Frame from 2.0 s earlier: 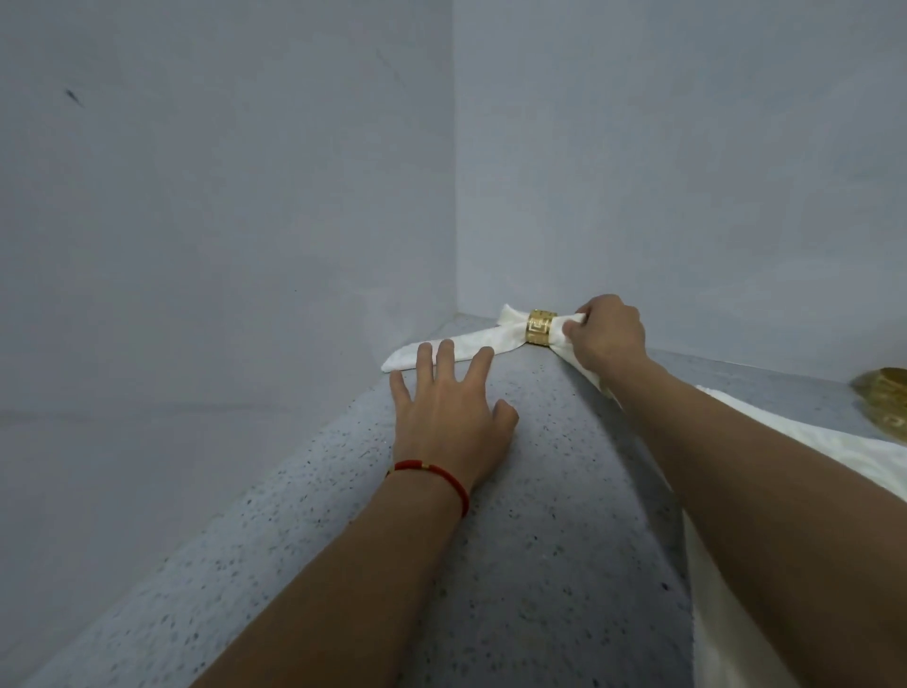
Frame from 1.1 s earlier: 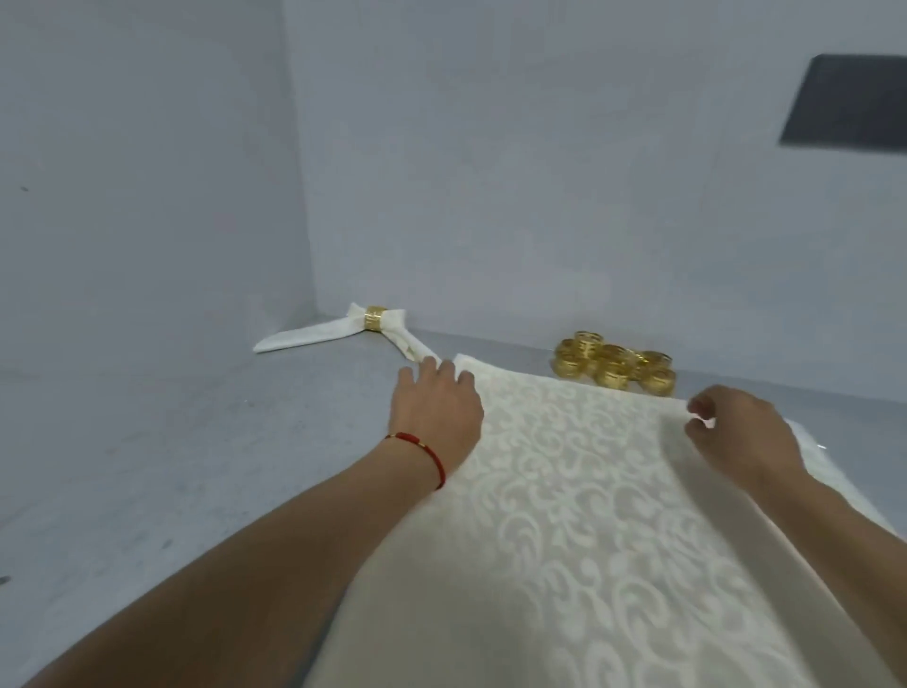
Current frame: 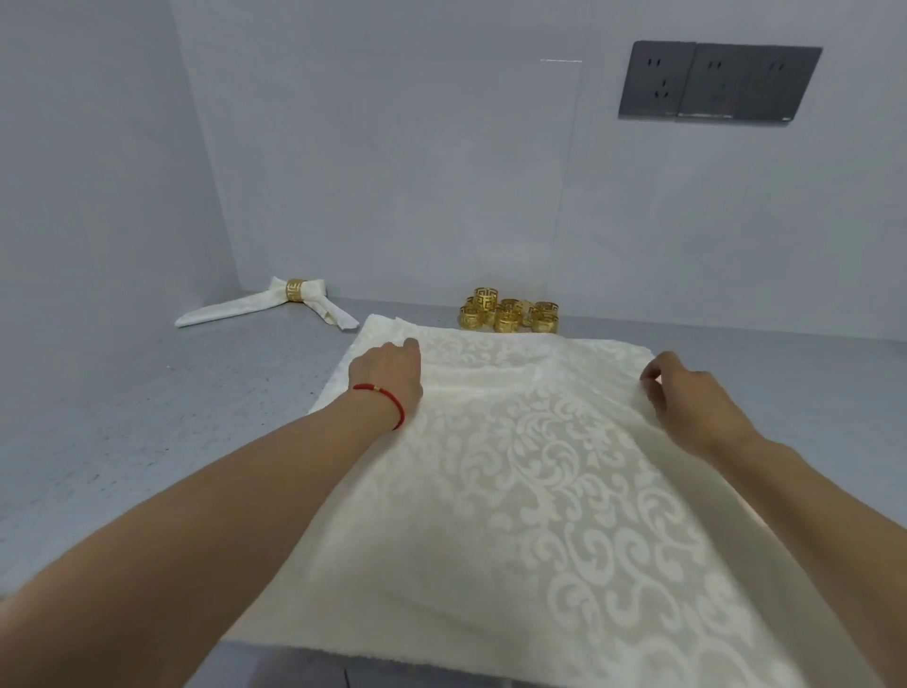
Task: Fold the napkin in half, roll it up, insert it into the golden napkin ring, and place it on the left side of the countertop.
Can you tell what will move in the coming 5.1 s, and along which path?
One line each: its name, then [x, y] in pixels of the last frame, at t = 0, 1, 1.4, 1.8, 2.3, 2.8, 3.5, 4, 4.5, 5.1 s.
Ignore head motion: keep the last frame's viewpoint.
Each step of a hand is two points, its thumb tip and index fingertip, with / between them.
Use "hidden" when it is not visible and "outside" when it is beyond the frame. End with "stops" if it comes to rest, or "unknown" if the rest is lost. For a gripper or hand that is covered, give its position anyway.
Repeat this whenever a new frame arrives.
white patterned napkin: [531, 482] [486, 513] [484, 513] [469, 537] [462, 583] [467, 463] [456, 465] [470, 471] [467, 466] [472, 481]
left hand: [399, 368]/[402, 352] [433, 590]/[462, 581] [329, 666]/[476, 664] [366, 580]/[381, 621] [404, 486]/[362, 531] [433, 362]/[418, 368] [436, 354]/[428, 348] [455, 378]/[467, 361] [447, 336]/[455, 344] [460, 347]/[460, 352]
right hand: [649, 380]/[654, 381] [531, 671]/[515, 606] [521, 670]/[511, 666] outside/[481, 620] [519, 532]/[589, 578] [516, 384]/[518, 372] [465, 382]/[475, 387] [491, 349]/[486, 343] [482, 353]/[474, 359] [482, 358]/[473, 357]

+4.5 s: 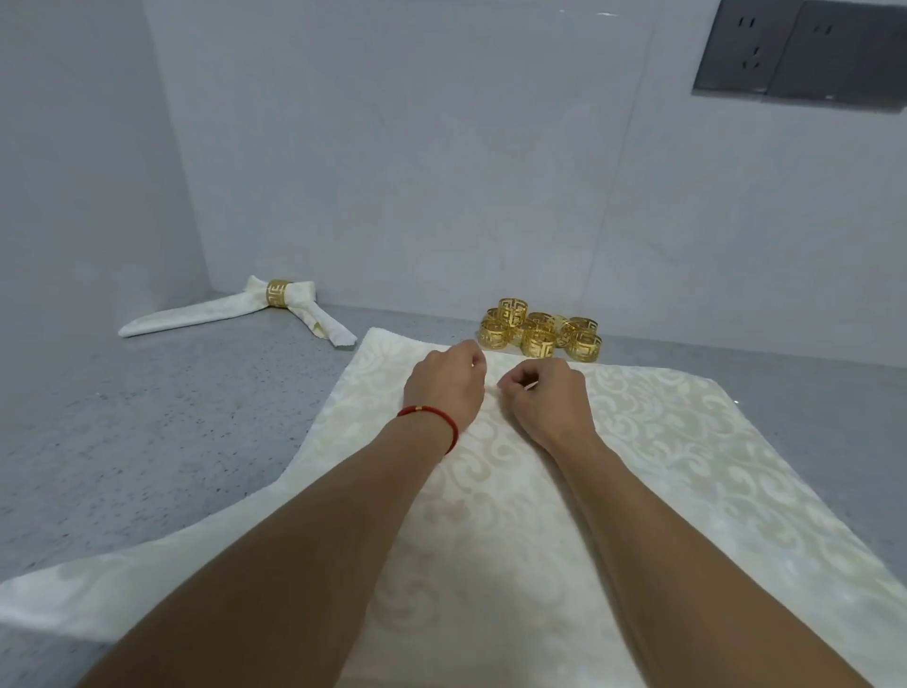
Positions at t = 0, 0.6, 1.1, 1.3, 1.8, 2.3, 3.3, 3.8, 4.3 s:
white patterned napkin: [496, 539] [502, 558] [507, 553] [498, 557] [497, 563] [495, 557] [501, 556] [504, 555] [512, 563]
left hand: [472, 363]/[482, 373] [487, 377]/[487, 383] [477, 385]/[493, 384] [465, 398]/[469, 415] [448, 403]/[479, 403] [471, 401]/[484, 400] [452, 421]/[471, 428] [460, 430]/[468, 446] [457, 442]/[467, 465]
right hand: [515, 385]/[505, 392] [514, 391]/[501, 389] [527, 403]/[509, 411] [520, 395]/[516, 386] [531, 413]/[515, 416] [525, 408]/[522, 412] [549, 433]/[534, 429] [547, 437]/[535, 431] [566, 458]/[544, 459]

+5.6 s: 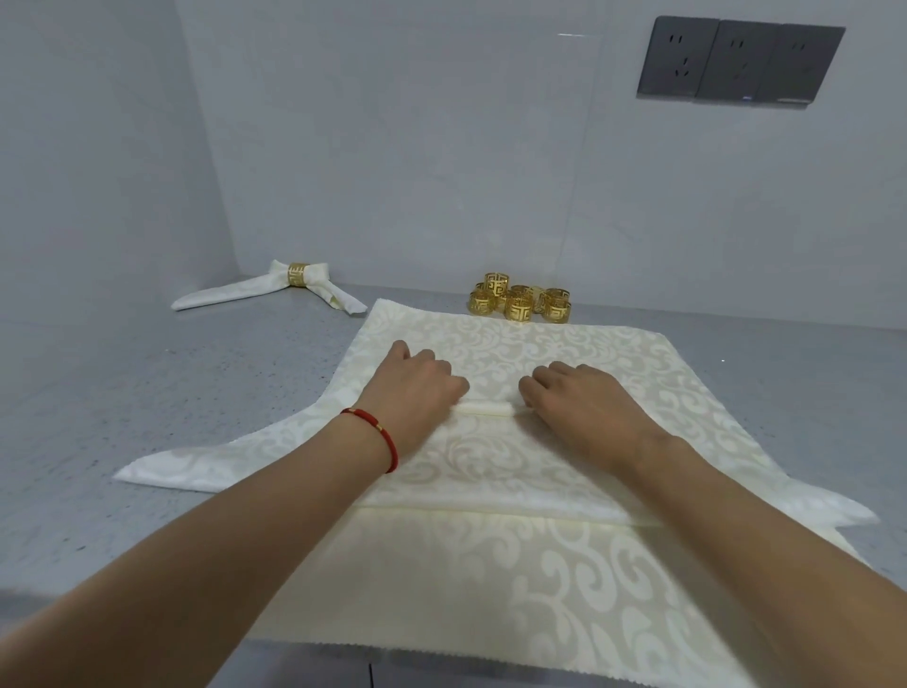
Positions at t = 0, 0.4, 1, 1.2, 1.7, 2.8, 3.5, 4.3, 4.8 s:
white patterned napkin: [493, 461] [491, 460] [490, 468] [492, 467] [490, 471] [492, 494] [495, 512] [510, 510] [539, 512]
left hand: [423, 388]/[440, 400] [418, 397]/[424, 409] [429, 406]/[440, 399] [432, 408]/[435, 414] [424, 419]/[432, 425] [403, 470]/[422, 473] [409, 542]/[420, 504] [417, 483]/[408, 484] [418, 496]/[388, 499]
right hand: [545, 408]/[548, 411] [540, 408]/[532, 409] [552, 416]/[538, 415] [553, 428]/[551, 435] [550, 435]/[540, 436] [603, 504]/[578, 502] [575, 521]/[582, 535] [438, 482]/[448, 436] [428, 504]/[442, 433]

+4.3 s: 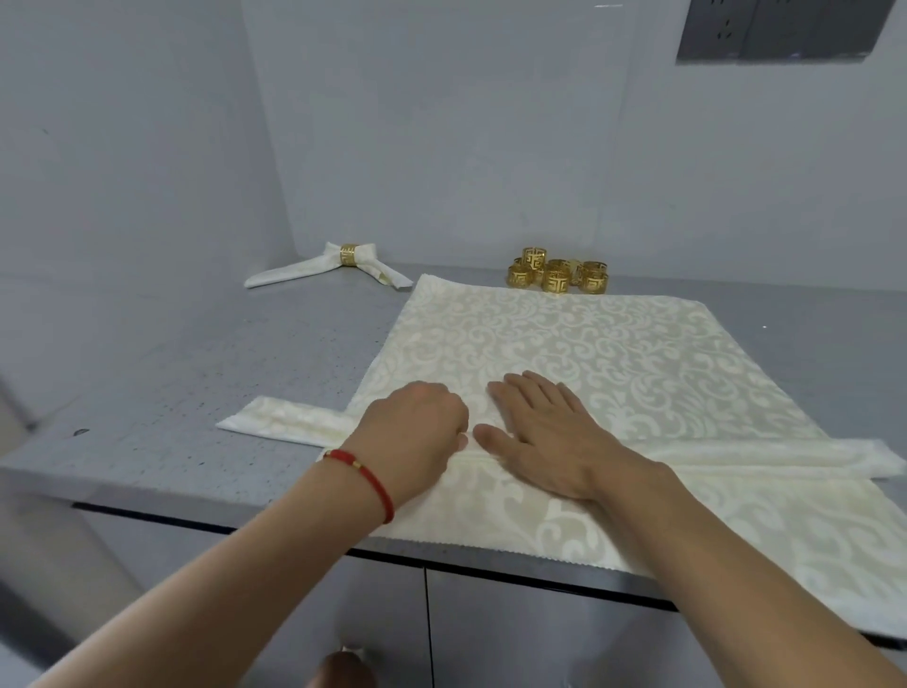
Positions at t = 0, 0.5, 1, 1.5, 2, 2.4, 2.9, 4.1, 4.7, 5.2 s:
white patterned napkin: [546, 448] [572, 450] [506, 455] [583, 470] [611, 463] [611, 466] [609, 465] [551, 455] [522, 440] [542, 433]
left hand: [464, 422]/[455, 425] [464, 433]/[439, 436] [459, 430]/[468, 448] [509, 439]/[509, 426] [508, 437]/[511, 437] [507, 438]/[509, 438] [508, 440]/[512, 438] [544, 441]/[503, 443] [531, 426]/[494, 419] [543, 435]/[529, 422]
right hand: [482, 423]/[490, 388] [474, 437]/[484, 387] [474, 435]/[483, 386] [525, 410]/[491, 390] [590, 430]/[612, 440] [587, 434]/[602, 420] [629, 411]/[597, 449] [550, 441]/[576, 431] [556, 438]/[534, 414] [547, 432]/[520, 416]

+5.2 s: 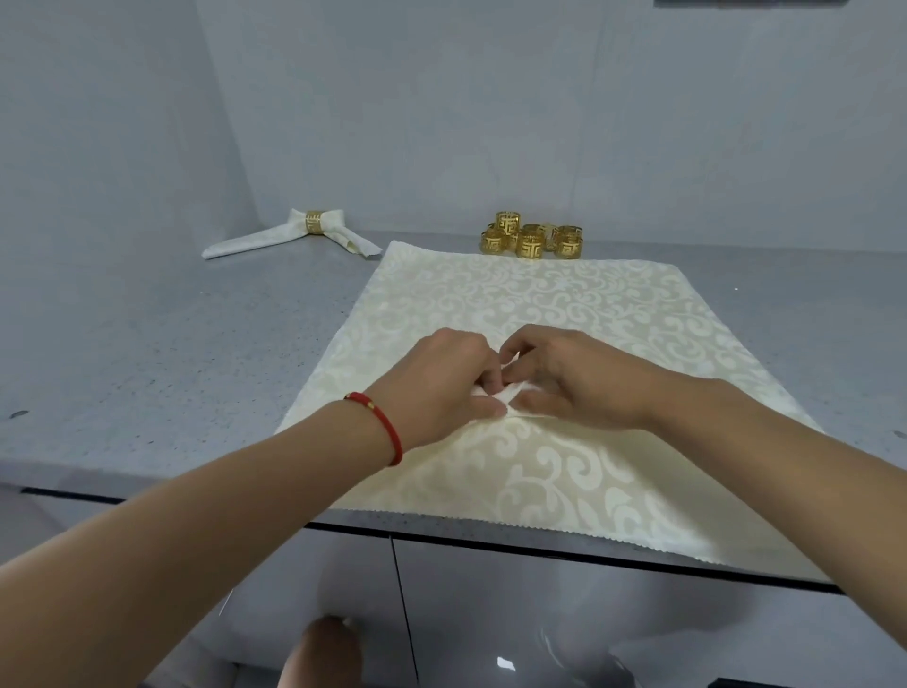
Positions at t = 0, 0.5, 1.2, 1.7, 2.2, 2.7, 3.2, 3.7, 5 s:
white patterned napkin: [507, 400] [516, 397] [465, 280] [456, 275] [475, 266] [481, 271] [481, 282] [481, 268] [488, 289]
golden napkin ring: [530, 247] [530, 247] [530, 247] [521, 236] [561, 256] [535, 271] [507, 281] [506, 264] [510, 280]
left hand: [507, 402]/[494, 389] [506, 410]/[498, 382] [423, 288]/[427, 280] [420, 290]/[412, 286] [417, 283]/[409, 283] [425, 287]/[422, 284] [446, 306]/[449, 296] [458, 298]/[457, 287] [515, 277]/[516, 263]
right hand: [512, 398]/[485, 383] [532, 396]/[511, 386] [546, 264]/[540, 269] [519, 230]/[523, 233] [561, 263]/[574, 244] [532, 290]/[541, 262] [507, 298]/[517, 268] [518, 270]/[514, 261] [513, 284]/[515, 282]

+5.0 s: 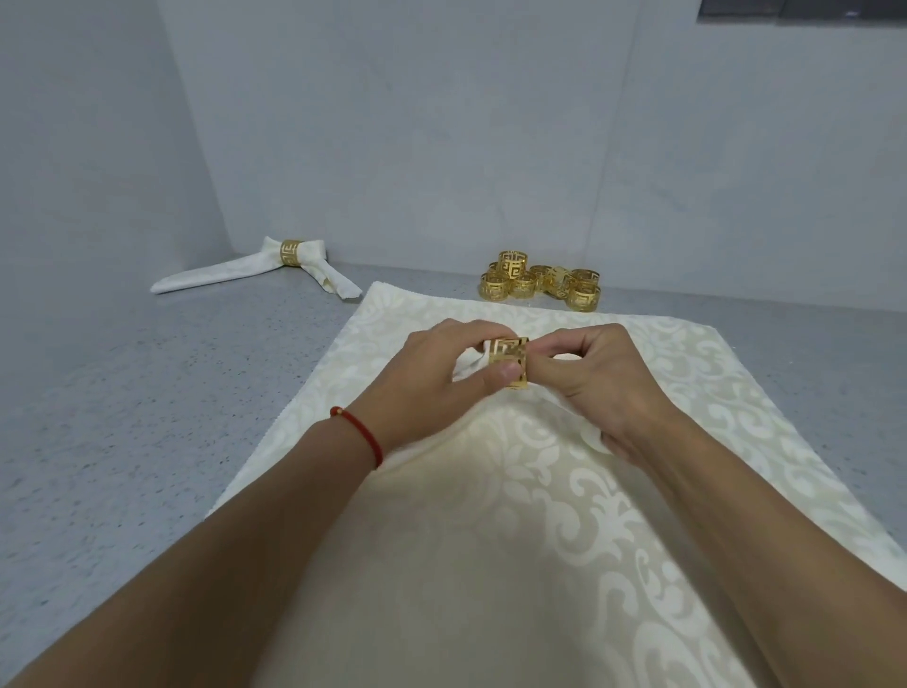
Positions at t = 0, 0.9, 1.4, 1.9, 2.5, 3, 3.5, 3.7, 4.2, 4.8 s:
white patterned napkin: [479, 369] [469, 372] [480, 384] [478, 396] [459, 419] [332, 369] [233, 284] [243, 266] [247, 262] [235, 257]
golden napkin ring: [507, 362] [485, 359] [498, 370] [488, 386] [475, 407] [345, 361] [247, 282] [256, 263] [259, 258] [244, 253]
left hand: [515, 359]/[517, 336] [490, 370]/[479, 323] [487, 368]/[482, 346] [471, 370]/[473, 359] [448, 390]/[406, 411] [326, 347]/[293, 350] [212, 310]/[207, 282] [220, 318]/[214, 292] [229, 321]/[224, 295] [240, 319]/[237, 304]
right hand: [513, 364]/[515, 362] [523, 340]/[554, 379] [531, 338]/[579, 373] [521, 357]/[538, 367] [506, 408]/[548, 410] [401, 363]/[432, 374] [299, 283]/[315, 285] [304, 264]/[312, 267] [309, 254]/[322, 247] [517, 335]/[514, 330]

